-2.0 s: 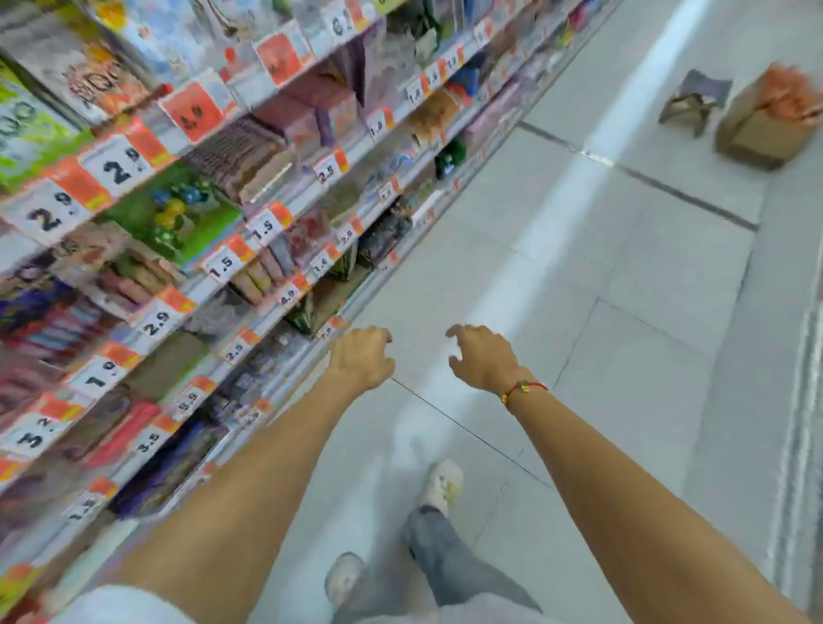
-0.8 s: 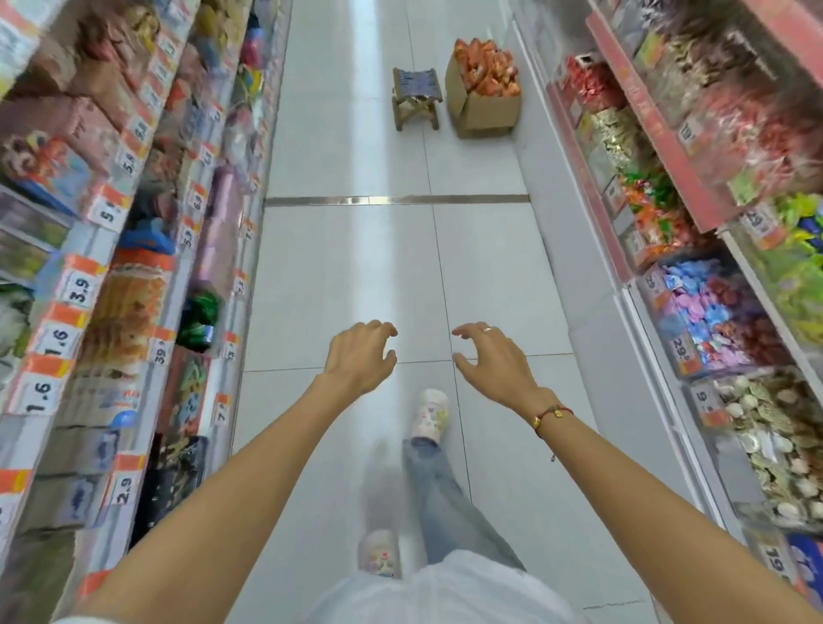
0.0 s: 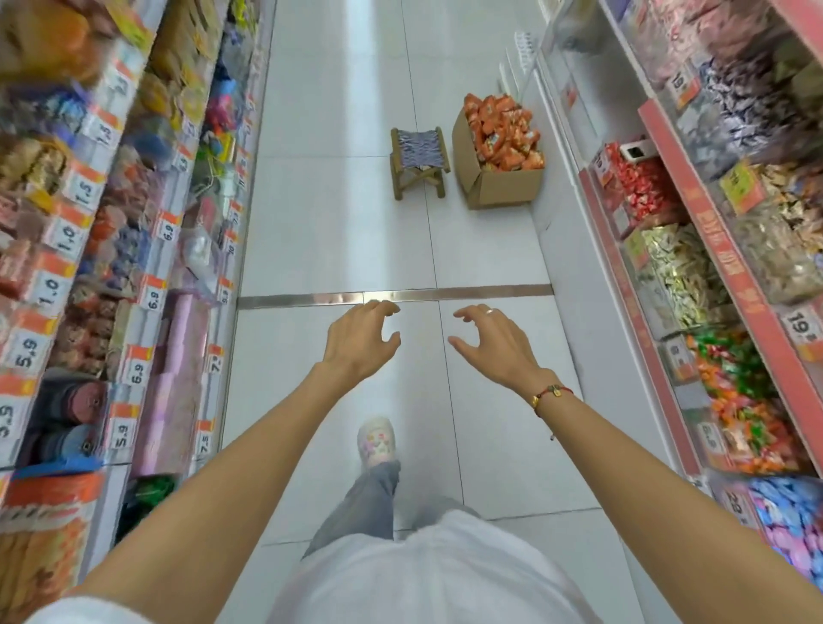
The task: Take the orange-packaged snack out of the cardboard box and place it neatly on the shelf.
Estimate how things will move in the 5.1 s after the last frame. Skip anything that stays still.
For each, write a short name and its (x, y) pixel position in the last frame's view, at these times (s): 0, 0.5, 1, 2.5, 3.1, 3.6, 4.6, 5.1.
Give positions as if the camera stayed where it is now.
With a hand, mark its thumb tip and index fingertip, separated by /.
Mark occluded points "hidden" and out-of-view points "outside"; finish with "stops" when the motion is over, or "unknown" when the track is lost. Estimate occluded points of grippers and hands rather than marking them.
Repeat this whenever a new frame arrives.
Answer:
orange snack packet: hidden hidden hidden (521, 125) (521, 125) (523, 117) (526, 124) (532, 84)
orange snack packet: hidden hidden hidden (524, 109) (524, 109) (520, 98) (525, 89) (531, 72)
left hand: (393, 328)/(393, 305) (385, 150)/(386, 143) (390, 42)/(391, 45) (523, 54)/(528, 59) (517, 117)/(523, 116) (525, 103)/(519, 109) (524, 92)/(527, 99) (535, 72)/(541, 78)
right hand: (452, 334)/(458, 312) (429, 155)/(437, 151) (439, 46)/(446, 46) (531, 77)/(535, 84) (517, 126)/(530, 122) (522, 117)/(532, 117) (525, 121)/(536, 123) (530, 77)/(535, 85)

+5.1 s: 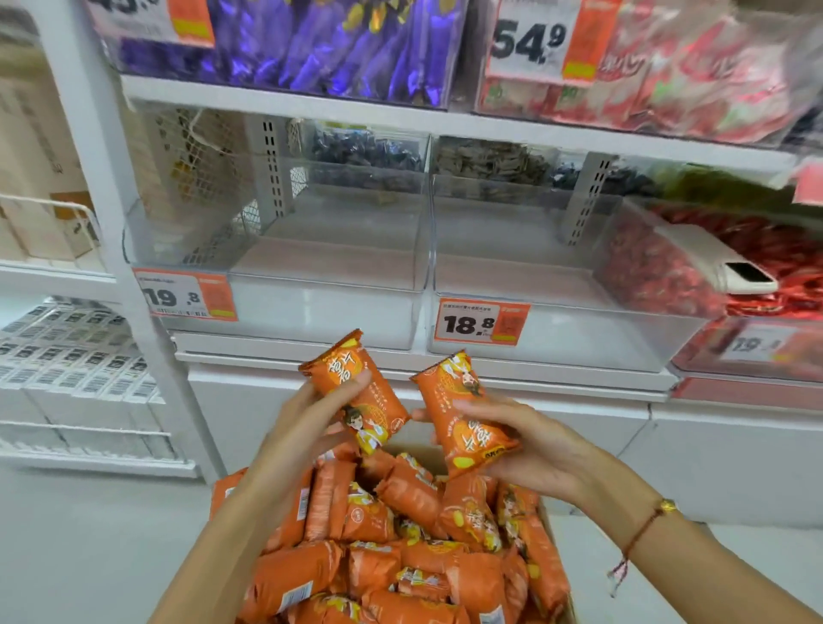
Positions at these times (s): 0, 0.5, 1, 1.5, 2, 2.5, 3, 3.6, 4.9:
orange snack packet: (463, 412) (502, 235) (454, 240) (451, 239) (453, 213) stops
orange snack packet: (356, 392) (367, 210) (375, 226) (377, 227) (391, 210) (488, 215) (451, 249) (452, 241) (452, 241)
left hand: (366, 379)/(364, 367) (376, 194)/(363, 183) (386, 216)/(374, 202) (384, 217)/(376, 203) (404, 201)/(378, 177) (449, 219)/(432, 188) (452, 244)/(442, 199) (441, 237)/(435, 216) (343, 391)/(339, 394)
right hand: (447, 410)/(417, 400) (500, 241)/(511, 232) (439, 235)/(456, 226) (438, 242)/(456, 234) (439, 219)/(434, 188) (479, 220)/(491, 205) (450, 254)/(464, 234) (475, 251)/(471, 236) (403, 482)/(404, 442)

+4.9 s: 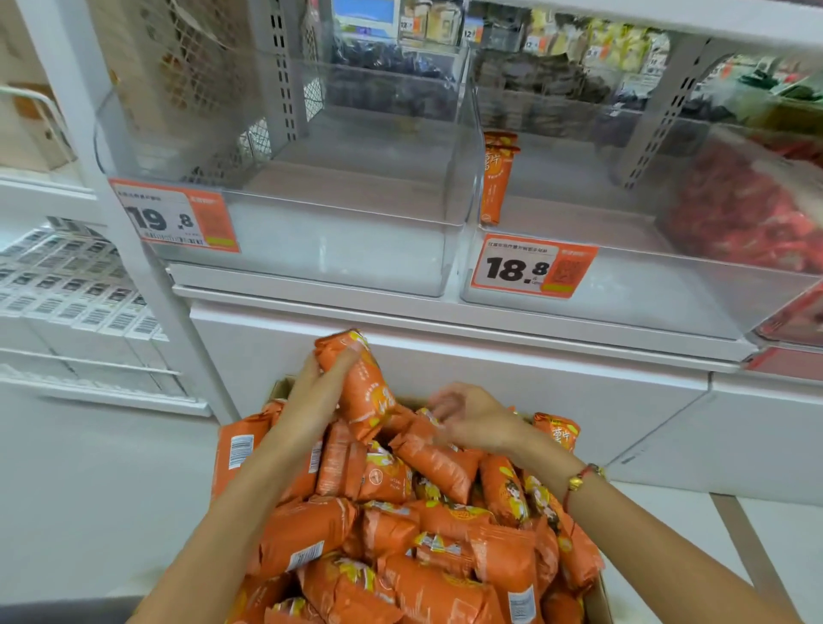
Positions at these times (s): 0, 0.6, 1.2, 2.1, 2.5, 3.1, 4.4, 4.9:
orange snack packet: (431, 435) (460, 388) (544, 195) (492, 195) (491, 197) (510, 162) stops
orange snack packet: (356, 383) (371, 391) (392, 228) (423, 139) (425, 138) (477, 77) (496, 215) (501, 201)
left hand: (360, 344)/(354, 346) (393, 377)/(383, 360) (414, 206)/(404, 189) (431, 109)/(431, 103) (433, 107)/(432, 102) (514, 54)/(483, 28) (508, 234)/(488, 124) (500, 204)/(478, 127)
right hand: (423, 446)/(425, 402) (474, 391)/(458, 381) (531, 238)/(542, 187) (489, 184)/(510, 152) (490, 192)/(505, 149) (489, 147)/(481, 115) (494, 215)/(507, 185) (524, 174)/(521, 152)

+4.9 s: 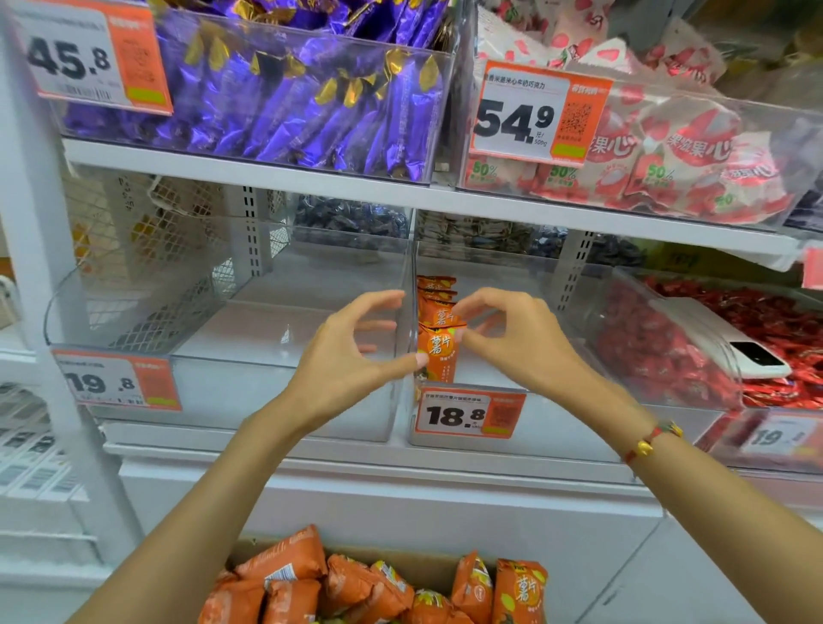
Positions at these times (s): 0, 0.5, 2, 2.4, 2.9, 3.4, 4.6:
orange snack packet: (519, 592) (519, 592) (504, 596) (463, 514) (478, 334) (442, 357) hidden
orange snack packet: hidden outside (388, 577) (343, 516) (348, 397) (374, 393) (453, 347)
left hand: (431, 364)/(409, 296) (316, 593)/(322, 568) (391, 618)/(389, 569) (359, 541)/(360, 508) (370, 386)/(362, 373) (387, 391)/(390, 370) (451, 389)/(412, 298)
right hand: (453, 330)/(449, 312) (420, 574)/(405, 570) outside/(508, 569) (454, 538)/(450, 471) (458, 339)/(470, 296) (422, 371)/(434, 334) (462, 334)/(473, 315)

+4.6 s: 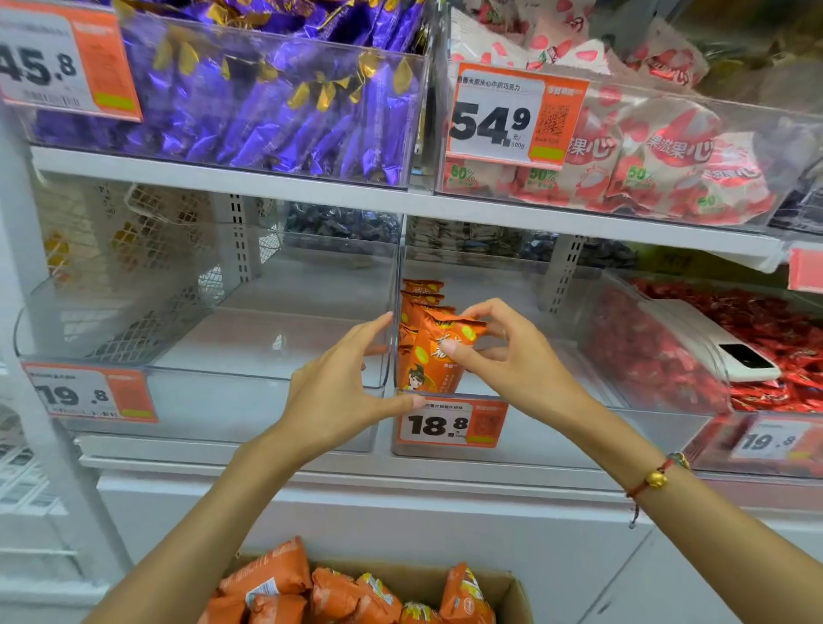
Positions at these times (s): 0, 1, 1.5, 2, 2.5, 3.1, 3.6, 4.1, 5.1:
orange snack packet: (420, 354) (420, 354) (420, 354) (420, 354) (426, 331) stops
orange snack packet: hidden hidden (447, 353) (447, 353) (423, 352) stops
orange snack packet: (433, 354) (426, 364) (431, 382) stops
left hand: (432, 397)/(393, 304) (434, 392)/(407, 304) (423, 371)/(423, 358) (442, 409)/(411, 295) (443, 403)/(399, 292) (442, 402)/(399, 290) (442, 405)/(400, 292) (445, 404)/(399, 291) (389, 434)/(388, 382)
right hand: (442, 340)/(455, 320) (436, 366)/(423, 339) (433, 380)/(431, 367) (467, 326)/(476, 326) (423, 343)/(424, 321) (440, 311)/(444, 303) (429, 300)/(424, 310) (414, 325)/(419, 294) (473, 438)/(455, 417)

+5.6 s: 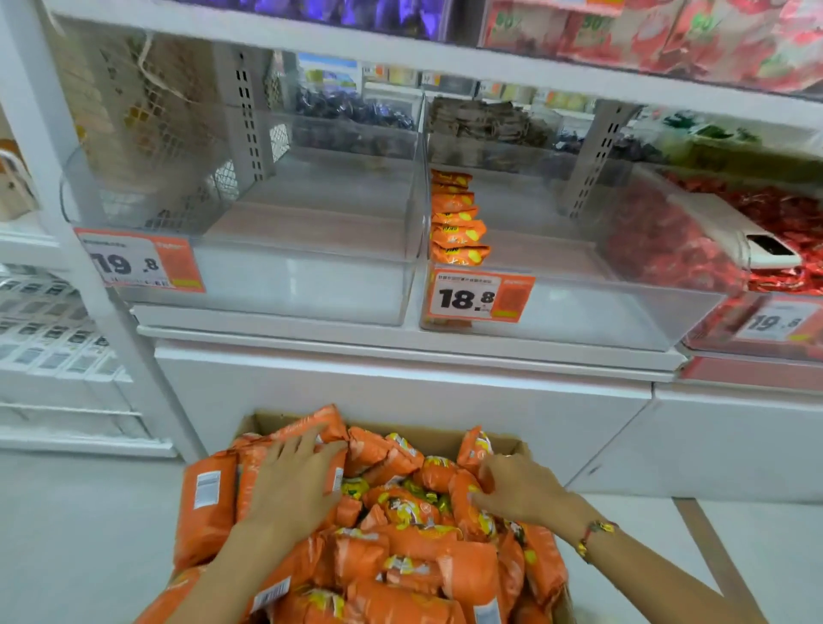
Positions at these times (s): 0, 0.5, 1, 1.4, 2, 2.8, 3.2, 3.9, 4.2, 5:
orange snack packet: (475, 452) (477, 453) (480, 455) (468, 437) (546, 250) (504, 196) (487, 204) (486, 199) stops
orange snack packet: (469, 506) (436, 463) (371, 433) (381, 424) (429, 232) (384, 152) (385, 152) (384, 154) (387, 147) (530, 195)
left hand: (331, 529)/(337, 467) (418, 428)/(414, 452) (379, 406)/(377, 406) (390, 401)/(389, 393) (428, 218)/(436, 211) (370, 129)/(383, 140) (369, 127)/(379, 135) (370, 128)/(383, 139) (377, 127)/(395, 136) (461, 224)/(448, 152)
right hand: (465, 488)/(493, 494) (427, 486)/(440, 435) (474, 483)/(487, 437) (452, 457)/(470, 417) (536, 196)/(514, 217) (495, 199)/(518, 198) (477, 204)/(510, 187) (478, 217)/(498, 196) (479, 228)/(509, 211) (514, 196)/(527, 187)

